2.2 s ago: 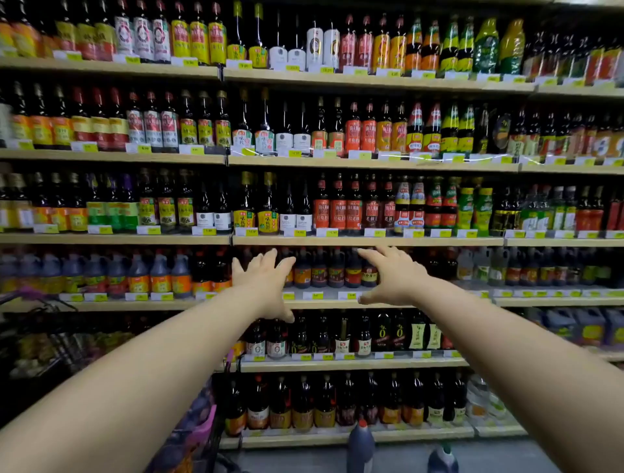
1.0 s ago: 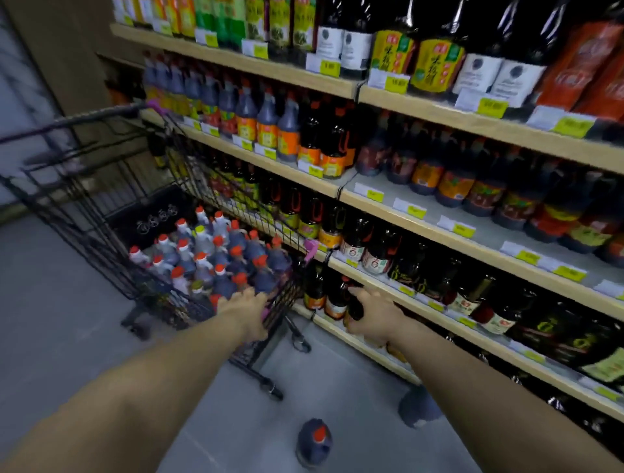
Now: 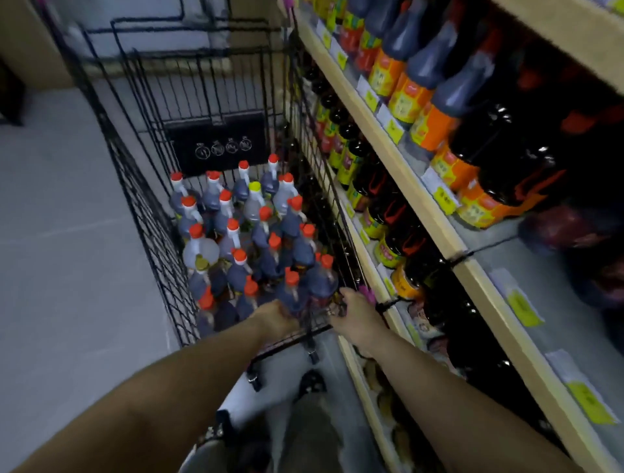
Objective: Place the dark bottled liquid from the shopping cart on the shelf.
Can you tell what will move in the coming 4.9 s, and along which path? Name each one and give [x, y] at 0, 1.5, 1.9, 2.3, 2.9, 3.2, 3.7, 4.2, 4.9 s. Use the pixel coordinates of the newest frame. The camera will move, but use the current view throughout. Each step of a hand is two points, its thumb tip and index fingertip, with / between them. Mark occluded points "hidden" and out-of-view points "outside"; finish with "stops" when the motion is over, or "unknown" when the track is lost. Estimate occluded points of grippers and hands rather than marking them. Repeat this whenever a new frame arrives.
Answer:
dark soy sauce jug with maroon label: [322, 283] [339, 259] [411, 282] [619, 257] [602, 228] [610, 225] outside stops
dark soy sauce jug with maroon label: [291, 297] [304, 238] [354, 233] [432, 241] [451, 222] [459, 219] [486, 232] [556, 305] outside
left hand: [294, 322]/[287, 314] [311, 211]/[304, 221] [379, 190]/[370, 199] [466, 200]/[455, 202] [482, 184]/[469, 186] [491, 184]/[479, 183] [542, 189]/[545, 198] outside [508, 282]/[508, 266]
right hand: [324, 317]/[328, 300] [339, 263]/[354, 259] [415, 266]/[444, 280] [564, 259]/[623, 291] [554, 215]/[617, 226] [567, 210]/[618, 243] [559, 251]/[579, 261] [466, 291]/[578, 330] [581, 327]/outside

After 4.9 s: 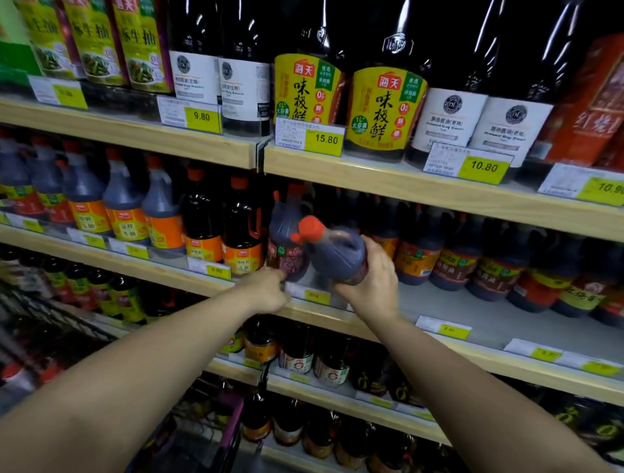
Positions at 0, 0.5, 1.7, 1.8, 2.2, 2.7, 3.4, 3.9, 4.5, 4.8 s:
dark soy sauce jug with maroon label: [336, 254] [334, 246] [335, 240] stops
dark soy sauce jug with orange label: outside outside outside outside outside outside outside outside outside [407, 439]
dark soy sauce jug with orange label: outside outside outside outside outside outside outside outside outside [275, 396]
left hand: [289, 290]/[284, 280] [284, 261]/[263, 243] [252, 301]/[222, 267] [215, 334]/[183, 297] outside outside outside outside [130, 382]/[107, 438] [258, 305]/[272, 326]
right hand: [333, 282]/[357, 240] [321, 273]/[350, 248] [290, 296]/[334, 259] [262, 319]/[303, 277] [137, 440]/[176, 366] outside outside outside [263, 425]/[298, 423] [362, 352]/[408, 351]

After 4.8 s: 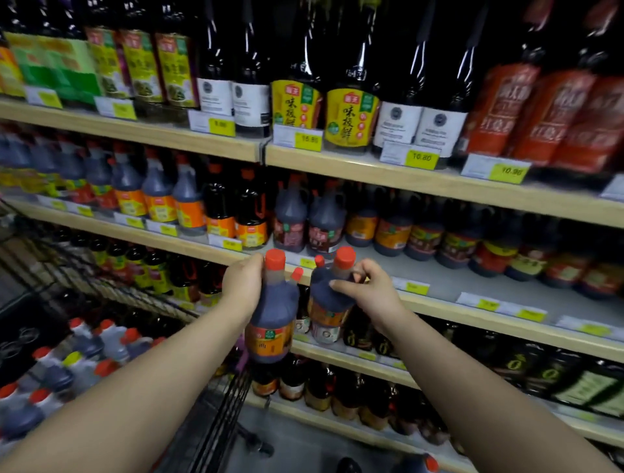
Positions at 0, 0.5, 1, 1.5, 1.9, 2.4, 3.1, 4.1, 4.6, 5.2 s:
dark soy sauce jug with orange label: [331, 295] [368, 224] [365, 222] [364, 220] [376, 217] [376, 217] [376, 217] [367, 223] [366, 224] [354, 230]
dark soy sauce jug with orange label: [272, 311] [314, 279] [315, 274] [316, 266] [328, 262] [380, 285] [410, 256] [395, 239] [395, 240] [390, 238]
left hand: [260, 255]/[269, 267] [308, 225]/[314, 237] [310, 227]/[318, 236] [308, 226]/[312, 232] [323, 226]/[335, 235] [385, 244]/[404, 258] [351, 267]/[350, 260] [359, 254]/[337, 230] [366, 249]/[342, 226] [301, 308]/[274, 281]
right hand: [330, 284]/[358, 281] [365, 234]/[386, 229] [375, 221]/[374, 217] [375, 217]/[374, 216] [374, 258]/[372, 259] [347, 313]/[404, 290] [400, 280]/[430, 252] [378, 260]/[410, 243] [385, 261]/[415, 241] [333, 285]/[364, 258]

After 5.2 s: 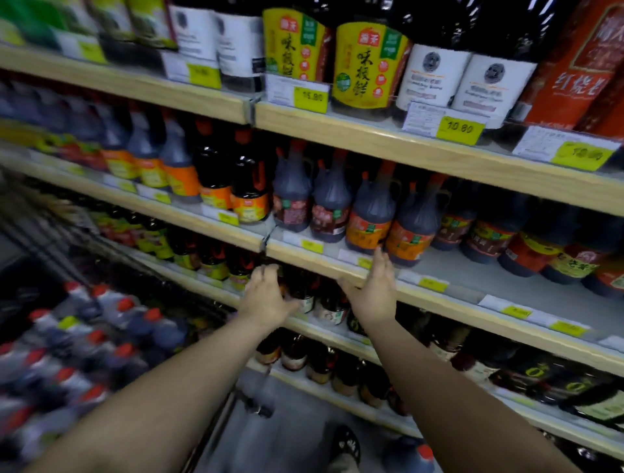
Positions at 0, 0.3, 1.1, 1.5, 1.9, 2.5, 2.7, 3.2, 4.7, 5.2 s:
dark soy sauce jug with yellow and brown label: [164, 333] [164, 333] [164, 333] [164, 333] [167, 328] [156, 320] [171, 319] [301, 384] [497, 245] [474, 244]
dark soy sauce jug with yellow and brown label: [131, 365] [131, 365] [131, 365] [131, 365] [144, 350] [83, 321] [95, 308] [242, 331] [425, 293] [422, 279]
left hand: [301, 296]/[274, 263] [185, 399]/[159, 368] [159, 372]/[129, 374] [162, 348]/[149, 366] [138, 345]/[143, 354] [94, 297]/[86, 307] [110, 278]/[100, 285] [259, 291]/[248, 297] [423, 257]/[416, 258] [422, 246]/[417, 249]
right hand: [339, 274]/[379, 245] [226, 347]/[262, 298] [173, 348]/[166, 313] [180, 344]/[174, 320] [173, 343]/[173, 335] [167, 323]/[173, 312] [180, 316]/[190, 314] [307, 373]/[332, 385] [494, 242]/[530, 246] [484, 240]/[493, 238]

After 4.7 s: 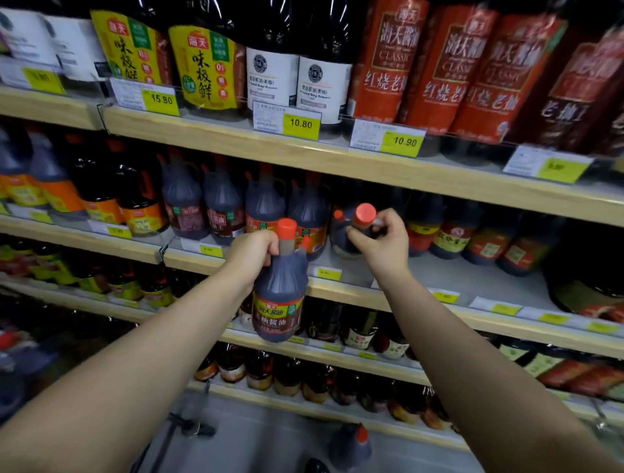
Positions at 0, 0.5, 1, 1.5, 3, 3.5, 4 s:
dark soy sauce jug with yellow and brown label: [280, 286] [287, 270] [297, 259] [303, 260] [405, 253] [392, 238] [392, 236]
left hand: [278, 251]/[273, 253] [286, 241]/[282, 244] [295, 228]/[291, 234] [307, 223]/[314, 231] [328, 292]/[320, 256] [328, 288]/[320, 253] [349, 259]/[355, 222]
right hand: [349, 230]/[376, 230] [355, 228]/[360, 226] [369, 211]/[367, 211] [369, 242]/[370, 234] [385, 281]/[423, 250] [372, 264]/[400, 244] [369, 261]/[410, 239]

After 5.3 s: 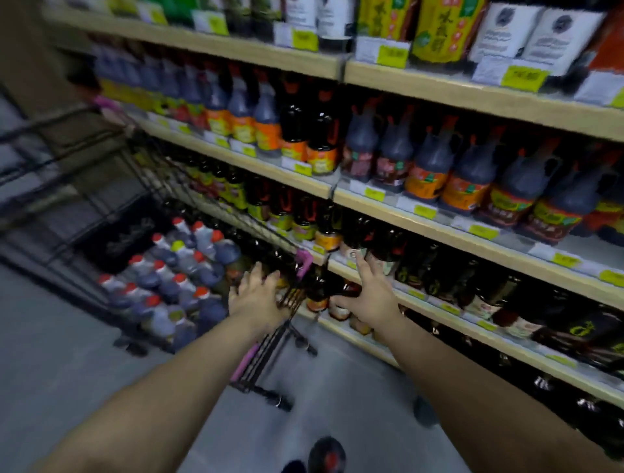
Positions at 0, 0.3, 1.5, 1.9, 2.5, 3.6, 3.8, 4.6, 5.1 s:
dark soy sauce jug with red and yellow label: [211, 308] [211, 308] [211, 308] [213, 302] [224, 274] outside outside outside outside
dark soy sauce jug with gold cap: [183, 330] [183, 330] [183, 330] [183, 306] [181, 261] [393, 445] [463, 450] outside [622, 297]
left hand: [288, 308]/[276, 267] [231, 363]/[206, 325] unknown
right hand: [329, 294]/[357, 249] [261, 338]/[276, 281] [220, 305]/[229, 282] [217, 300]/[221, 303] [230, 262]/[226, 270] outside outside outside outside

